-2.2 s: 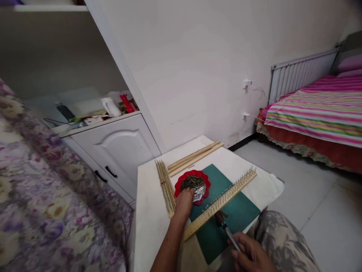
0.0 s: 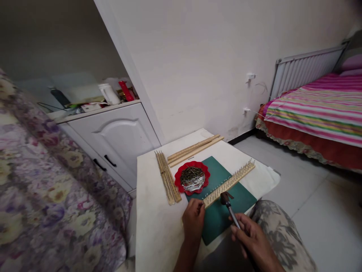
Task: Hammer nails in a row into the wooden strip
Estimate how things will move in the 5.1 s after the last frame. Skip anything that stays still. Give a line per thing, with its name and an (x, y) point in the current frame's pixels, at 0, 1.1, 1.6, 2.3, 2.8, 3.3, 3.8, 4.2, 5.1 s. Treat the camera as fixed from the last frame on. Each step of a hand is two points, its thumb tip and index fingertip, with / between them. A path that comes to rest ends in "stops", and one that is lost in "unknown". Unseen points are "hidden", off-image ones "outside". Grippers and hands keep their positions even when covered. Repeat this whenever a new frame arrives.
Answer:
claw hammer: (234, 218) (217, 220) (222, 231) (222, 230) (222, 231) (222, 231) (230, 217) (232, 222) (231, 221)
metal nail: hidden hidden hidden hidden hidden hidden (221, 226) (224, 229) (200, 204)
left hand: (202, 205)/(205, 207) (203, 208)/(206, 209) (187, 189)/(189, 190) (191, 187)/(191, 188) (194, 188)/(193, 189) (193, 186)/(194, 188) (217, 226)/(220, 231) (220, 228)/(221, 233) (198, 203)/(201, 205)
right hand: (230, 224)/(230, 222) (215, 231)/(218, 234) (221, 243)/(226, 246) (222, 244)/(224, 245) (223, 244)/(224, 245) (222, 246)/(223, 245) (227, 226)/(227, 226) (228, 230)/(230, 230) (228, 229)/(229, 228)

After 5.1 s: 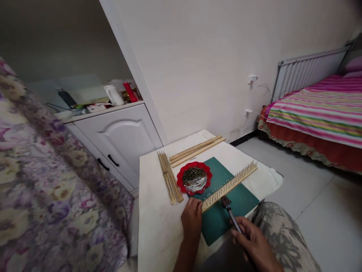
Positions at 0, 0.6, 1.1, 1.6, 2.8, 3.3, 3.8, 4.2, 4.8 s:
claw hammer: (234, 221) (217, 217) (212, 215) (228, 230) hidden hidden (233, 234) stops
left hand: (200, 203)/(204, 205) (202, 205)/(204, 207) (200, 206)/(203, 206) (201, 212)/(200, 206) (194, 187)/(195, 188) (195, 187)/(196, 187) (195, 189)/(195, 189) (196, 188)/(196, 188) (196, 184)/(197, 185)
right hand: (231, 229)/(232, 228) (214, 221)/(215, 224) (209, 221)/(209, 223) (227, 240)/(230, 245) unknown

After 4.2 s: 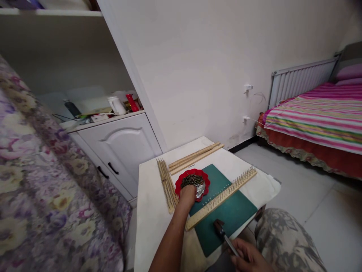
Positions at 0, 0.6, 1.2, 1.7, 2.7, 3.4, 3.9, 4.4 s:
claw hammer: (230, 245) (230, 242) (239, 237) (242, 243) (240, 246) (238, 246) (216, 226) (217, 227)
metal nail: hidden hidden (231, 250) (234, 252) (207, 211) (207, 211) hidden hidden
left hand: (195, 196)/(195, 196) (194, 192)/(196, 193) (229, 252)/(233, 258) (233, 254)/(233, 257) (205, 211)/(208, 213) (205, 212)/(208, 213) (203, 215)/(207, 218) (203, 215)/(207, 217)
right hand: (232, 257)/(231, 259) (232, 254)/(233, 256) (234, 246)/(237, 246) (237, 251)/(237, 246) (237, 254)/(236, 253) (235, 254)/(236, 254) (213, 232)/(214, 230) (213, 235)/(215, 234)

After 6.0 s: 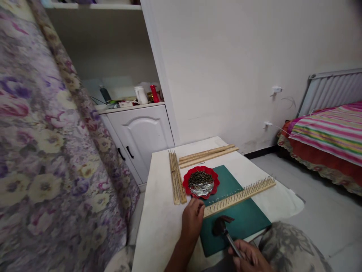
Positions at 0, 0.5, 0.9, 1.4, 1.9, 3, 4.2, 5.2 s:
claw hammer: hidden hidden hidden (241, 250) (242, 251) (243, 252) (219, 224) (236, 246)
metal nail: hidden hidden hidden hidden (202, 201) (208, 208) hidden hidden
left hand: (202, 206)/(205, 209) (201, 194)/(201, 194) (203, 194)/(203, 194) (201, 192)/(202, 194) (201, 203)/(203, 204) (206, 209)/(207, 211) (210, 211)/(209, 210) (201, 194)/(204, 194)

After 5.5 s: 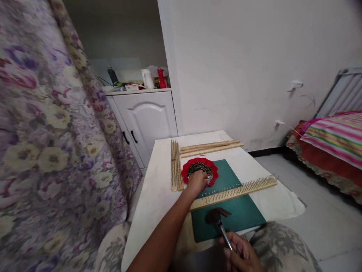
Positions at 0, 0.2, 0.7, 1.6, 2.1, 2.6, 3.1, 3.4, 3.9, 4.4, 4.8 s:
claw hammer: (226, 237) (226, 237) (227, 237) (226, 237) (227, 238) (228, 239) (228, 238) (223, 231) (215, 221) (221, 223) (229, 237)
metal nail: hidden hidden hidden (197, 193) (197, 199) (203, 202) (203, 201) (204, 202) (202, 203) (203, 203) (199, 202)
left hand: (207, 181)/(207, 181) (209, 182)/(207, 182) (204, 178)/(205, 179) (198, 196)/(198, 198) (198, 200)/(199, 197) (203, 202)/(204, 205) (203, 202)/(205, 204) (203, 202)/(205, 205) (202, 204)/(203, 207) (201, 205)/(204, 207) (198, 202)/(201, 202)
right hand: (224, 248)/(220, 246) (224, 247)/(221, 246) (224, 246)/(222, 244) (224, 245)/(222, 242) (224, 246)/(223, 243) (224, 246)/(223, 243) (224, 246)/(223, 243) (220, 240)/(219, 236) (210, 225)/(211, 223) (217, 230)/(217, 226) (228, 245)/(226, 244)

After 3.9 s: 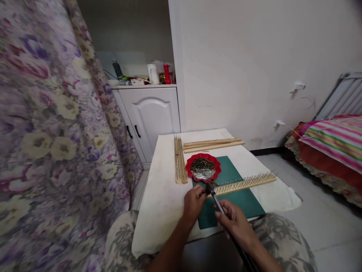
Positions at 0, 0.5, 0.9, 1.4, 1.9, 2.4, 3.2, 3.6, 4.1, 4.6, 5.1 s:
claw hammer: (220, 208) (226, 210) (232, 223) (232, 221) (232, 220) (232, 220) (229, 224) (240, 224) (234, 227) (230, 229) (230, 232)
metal nail: hidden hidden hidden hidden hidden (210, 171) (203, 193) (226, 221) (223, 227) (203, 189) (204, 190)
left hand: (206, 194)/(207, 197) (206, 195)/(208, 197) (203, 192)/(205, 193) (210, 173)/(210, 174) (210, 172)/(210, 173) (209, 172)/(211, 172) (202, 186)/(202, 189) (222, 214)/(221, 215) (222, 231)/(227, 238) (203, 188)/(204, 189) (204, 188)/(205, 189)
right hand: (215, 211)/(216, 210) (222, 215)/(221, 212) (231, 229)/(228, 229) (231, 228)/(227, 230) (231, 228)/(228, 229) (231, 228)/(229, 229) (226, 227)/(226, 228) (231, 225)/(233, 223) (224, 226)/(227, 227) (222, 231)/(225, 234) (223, 234)/(225, 236)

